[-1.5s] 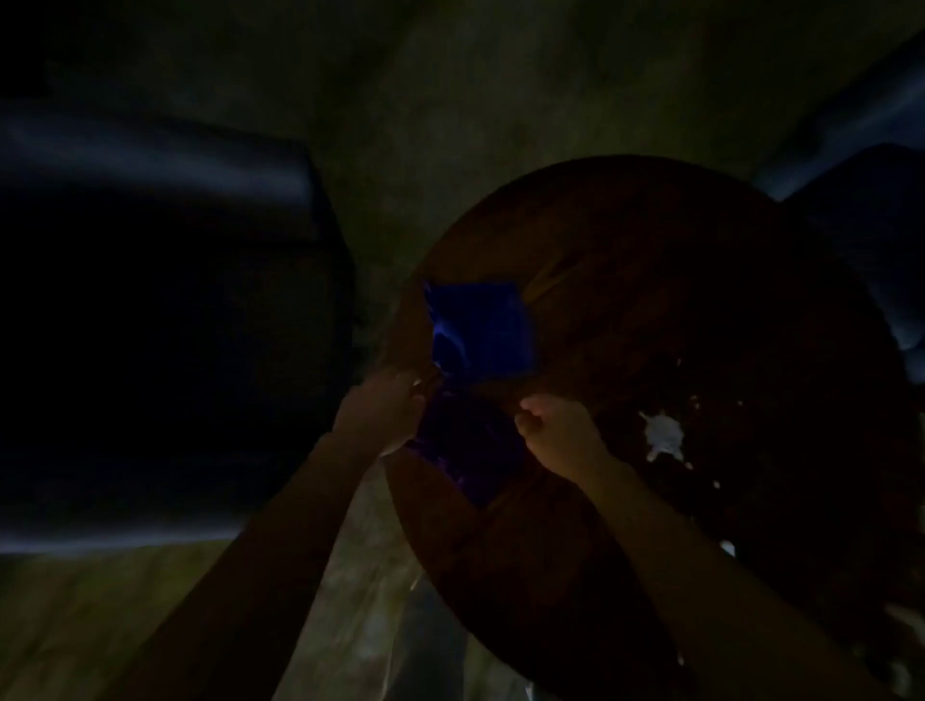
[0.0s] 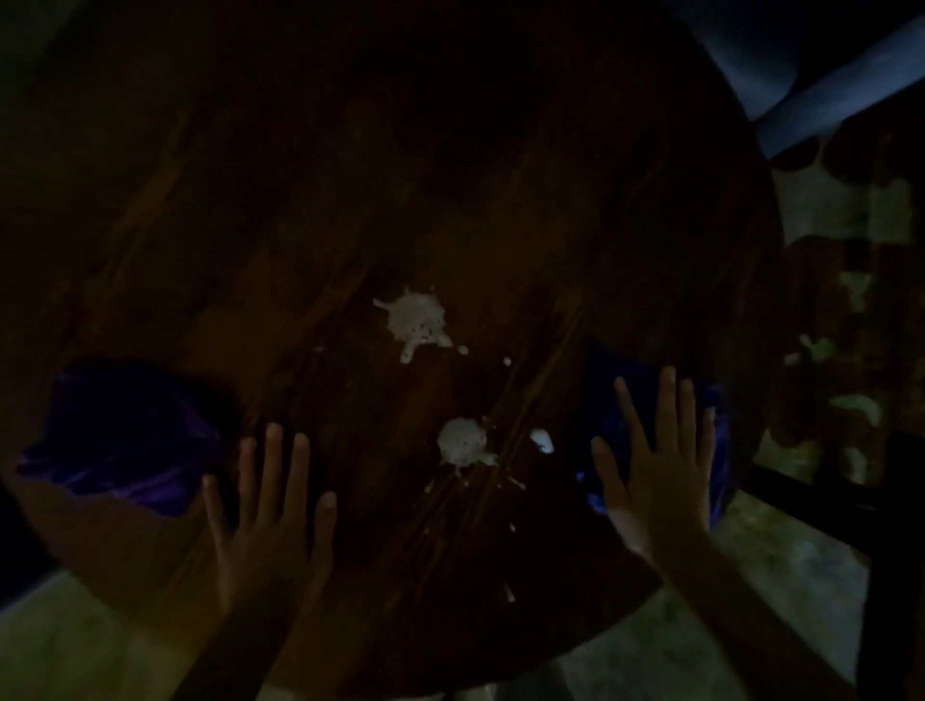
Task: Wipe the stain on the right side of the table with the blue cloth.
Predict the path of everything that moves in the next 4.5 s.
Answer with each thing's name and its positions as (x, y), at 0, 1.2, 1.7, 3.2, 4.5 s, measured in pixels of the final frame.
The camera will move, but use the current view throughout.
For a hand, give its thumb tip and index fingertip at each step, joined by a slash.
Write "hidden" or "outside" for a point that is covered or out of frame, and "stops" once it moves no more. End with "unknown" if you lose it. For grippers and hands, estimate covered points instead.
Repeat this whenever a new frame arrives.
blue cloth: (658, 441) (665, 513) (569, 533) (517, 173) (428, 438)
left hand: (324, 485)/(286, 436) (264, 525)/(244, 461) (354, 516)/(320, 454) (347, 457)/(269, 396) (298, 449)/(266, 405)
right hand: (600, 437)/(625, 382) (621, 504)/(653, 452) (542, 572)/(516, 507) (455, 162)/(474, 102) (422, 481)/(367, 454)

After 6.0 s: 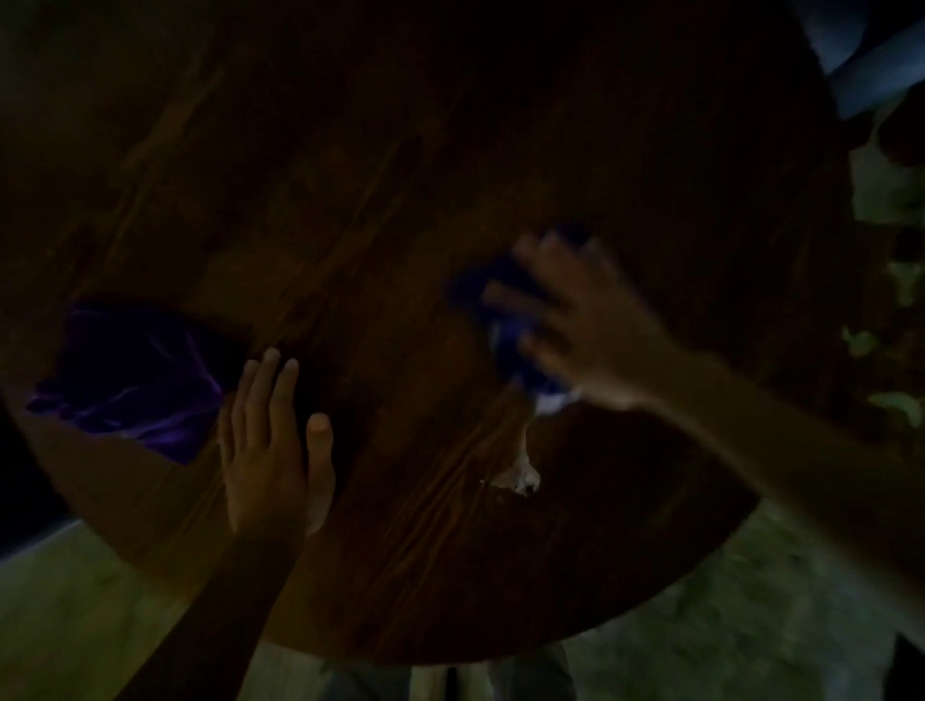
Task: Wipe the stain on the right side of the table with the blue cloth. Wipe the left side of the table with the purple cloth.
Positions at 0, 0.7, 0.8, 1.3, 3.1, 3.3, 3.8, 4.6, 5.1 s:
blue cloth: (535, 311) (463, 460) (557, 491) (524, 558) (768, 334) (610, 359) (670, 234) (283, 173) (108, 181)
left hand: (314, 403)/(283, 361) (295, 413)/(282, 364) (304, 400)/(291, 354) (294, 415)/(282, 367) (306, 404)/(264, 351) (308, 404)/(278, 365) (310, 406)/(291, 364) (12, 307)/(18, 261) outside/(17, 281)
right hand: (526, 327)/(499, 272) (423, 524)/(386, 469) (550, 526)/(502, 479) (518, 628)/(462, 577) (736, 327)/(763, 265) (562, 367)/(582, 304) (614, 212)/(650, 155) (199, 170)/(240, 107) (45, 406)/(52, 333)

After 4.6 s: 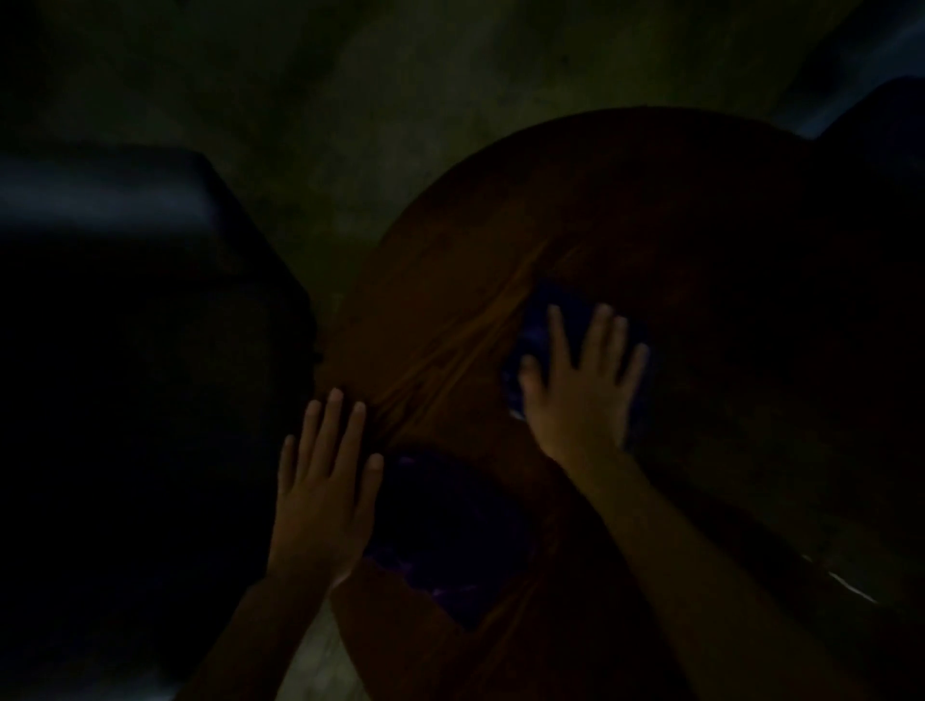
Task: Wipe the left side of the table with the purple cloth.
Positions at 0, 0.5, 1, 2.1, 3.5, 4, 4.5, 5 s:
blue cloth: (578, 361) (421, 338) stops
purple cloth: (448, 532) (441, 544) (773, 336) outside (911, 509) (809, 384) (626, 588) (689, 560)
left hand: (372, 455)/(354, 401) (343, 466)/(342, 414) (493, 545)/(454, 484) (687, 551)/(651, 479) (566, 537)/(548, 467) (561, 524)/(533, 454) (539, 516)/(512, 455) (524, 512)/(519, 448)
right hand: (532, 358)/(567, 310) (373, 552)/(378, 475) (724, 311)/(737, 281) outside (894, 494)/(902, 446) (783, 376)/(785, 328) (642, 620)/(581, 572) (601, 564)/(568, 520)

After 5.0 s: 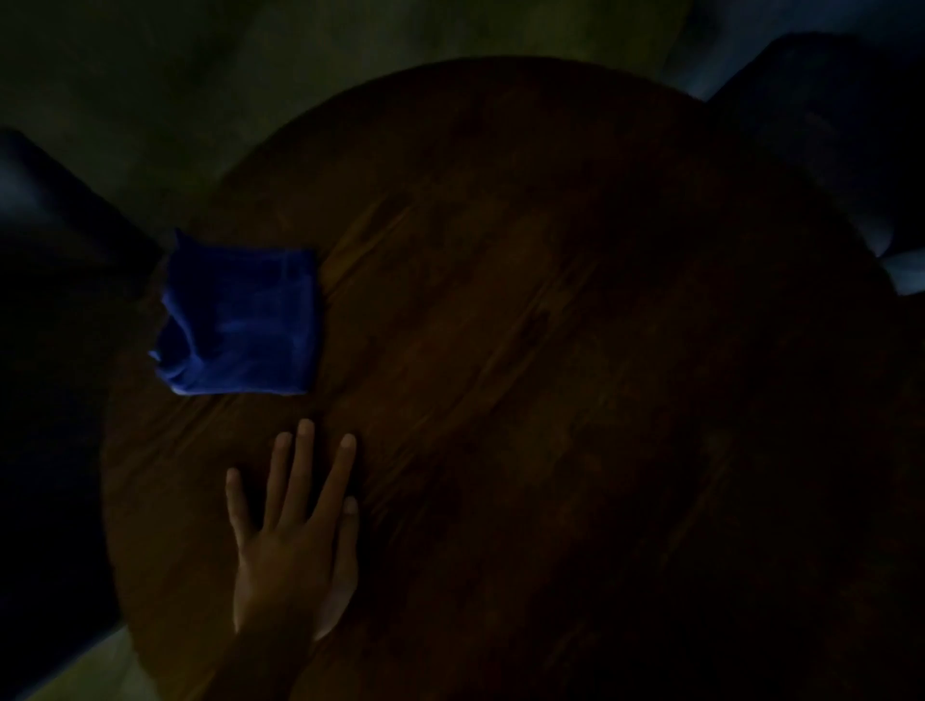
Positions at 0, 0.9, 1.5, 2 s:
purple cloth: (536, 537) (658, 482) (805, 589) (658, 534)
left hand: (352, 499)/(343, 430) (512, 531)/(489, 450) (526, 534)/(492, 462) (370, 606)/(342, 515)
right hand: (461, 548)/(428, 504) (654, 508)/(627, 463) (804, 598)/(767, 536) (606, 516)/(634, 461)

